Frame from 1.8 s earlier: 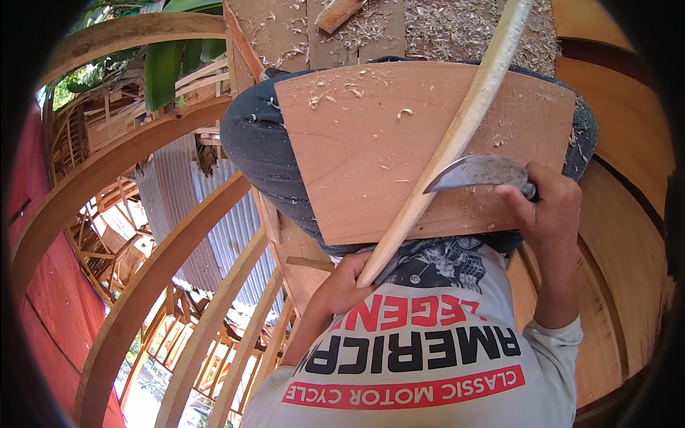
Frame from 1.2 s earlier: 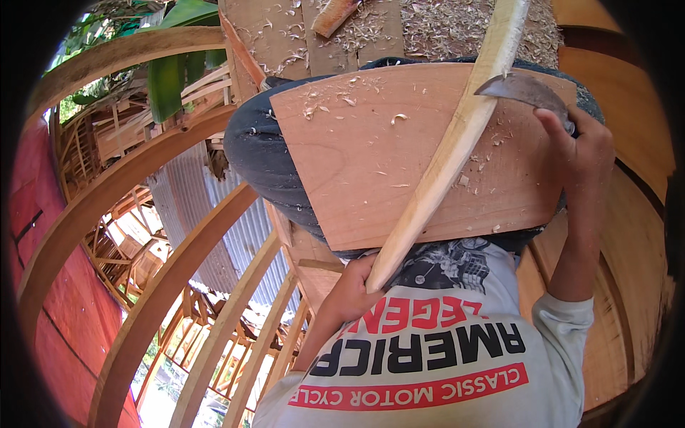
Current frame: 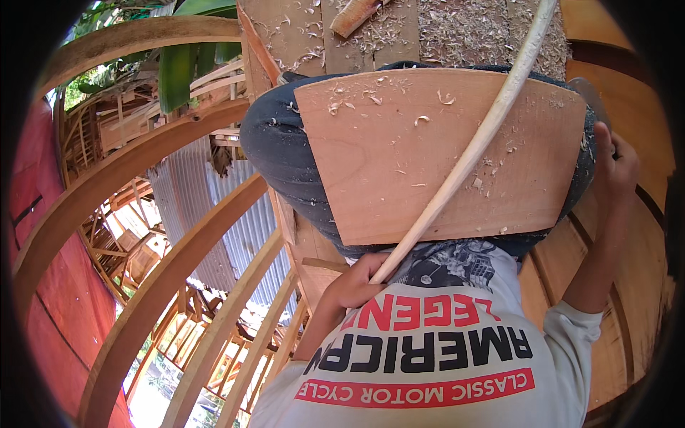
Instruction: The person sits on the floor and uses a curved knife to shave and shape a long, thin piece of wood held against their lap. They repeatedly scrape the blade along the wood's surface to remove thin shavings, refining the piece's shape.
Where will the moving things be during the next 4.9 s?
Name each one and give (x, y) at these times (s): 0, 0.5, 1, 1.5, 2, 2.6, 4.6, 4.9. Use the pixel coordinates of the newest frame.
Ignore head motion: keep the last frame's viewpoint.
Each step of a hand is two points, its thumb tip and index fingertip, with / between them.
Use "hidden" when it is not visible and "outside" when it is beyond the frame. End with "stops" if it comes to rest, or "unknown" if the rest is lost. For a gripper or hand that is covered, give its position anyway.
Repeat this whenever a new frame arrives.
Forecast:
long pale wooden slat: (482, 139) (483, 154) (494, 152) (442, 114) (450, 111) (472, 126) hidden (496, 110)
curved metal knife: (594, 107) (498, 198) (644, 104) (469, 181) (467, 136) (574, 89) (618, 77) hidden
left hand: (399, 292)/(387, 276) (402, 287)/(401, 257) (406, 287)/(405, 257) (385, 266)/(391, 264) (406, 267)/(412, 260) (403, 270)/(403, 267) (549, 234)/(532, 189) (489, 248)/(475, 233)
right hand: (587, 120)/(596, 151) (489, 216)/(540, 209) (632, 120)/(638, 166) (488, 191)/(495, 188) (504, 144)/(517, 139) (573, 107)/(583, 128) unknown

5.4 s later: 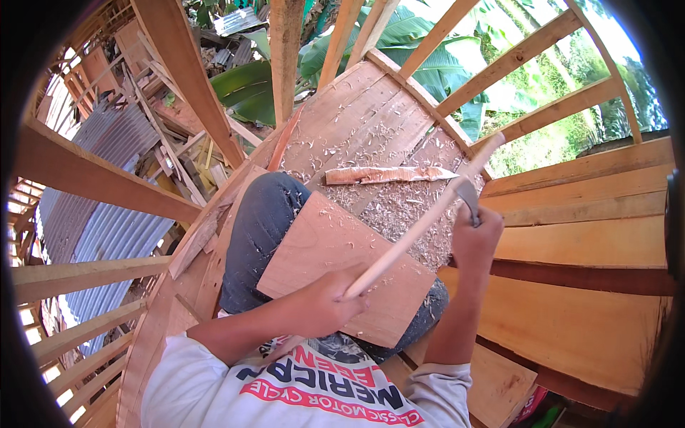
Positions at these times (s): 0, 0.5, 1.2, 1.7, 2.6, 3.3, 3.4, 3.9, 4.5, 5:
long pale wooden slat: (394, 255) (399, 267) (404, 260) (408, 215) (374, 201) (375, 222) (386, 244) (377, 209) (376, 252) (369, 229)
curved metal knife: (470, 200) (473, 211) (506, 215) (440, 225) (408, 210) (448, 191) (479, 191) (410, 222) (491, 207) (430, 223)
left hand: (372, 304)/(368, 298) (369, 311)/(361, 309) (365, 312)/(367, 300) (359, 280)/(341, 242) (324, 263)/(307, 232) (320, 287)/(310, 247) (316, 298)/(309, 258) (319, 277)/(305, 249) (305, 313)/(296, 273) (313, 297)/(301, 268)
right hand: (466, 213)/(469, 220) (474, 222)/(477, 226) (493, 226)/(488, 248) (440, 238)/(433, 265) (408, 218)/(428, 236) (446, 196)/(451, 224) (473, 197)/(470, 225) (408, 229)/(427, 250) (487, 214)/(478, 243) (429, 230)/(441, 252)

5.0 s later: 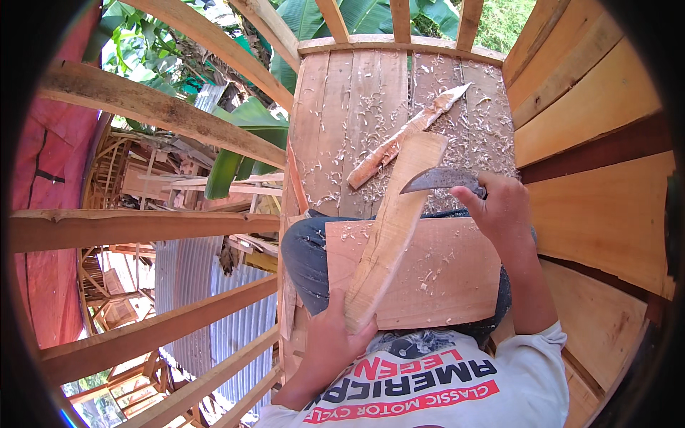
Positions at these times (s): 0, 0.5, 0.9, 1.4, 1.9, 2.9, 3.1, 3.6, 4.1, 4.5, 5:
long pale wooden slat: (394, 225) (374, 234) (407, 239) (409, 213) (407, 209) (413, 218) (410, 239) (432, 224) (449, 239) (437, 224) (433, 227)
curved metal knife: (449, 179) (498, 141) (495, 123) (421, 257) (434, 231) (459, 211) (543, 170) (444, 254) (473, 244) (428, 278) (469, 246)
left hand: (373, 319)/(349, 300) (360, 321)/(338, 309) (373, 331)/(352, 313) (382, 309)/(356, 287) (384, 314)/(358, 287) (393, 317)/(369, 290) (387, 328)/(364, 304) (414, 320)/(389, 283) (395, 329)/(375, 295) (398, 321)/(384, 293) (397, 326)/(388, 300)
right hand: (448, 190)/(484, 197) (499, 155)/(513, 184) (494, 138)/(509, 171) (421, 270)/(457, 265) (440, 220)/(481, 223) (453, 223)/(490, 229) (536, 183)/(542, 210) (417, 270)/(414, 268) (447, 250)/(439, 264) (427, 289)/(441, 286) (462, 259)/(485, 262)

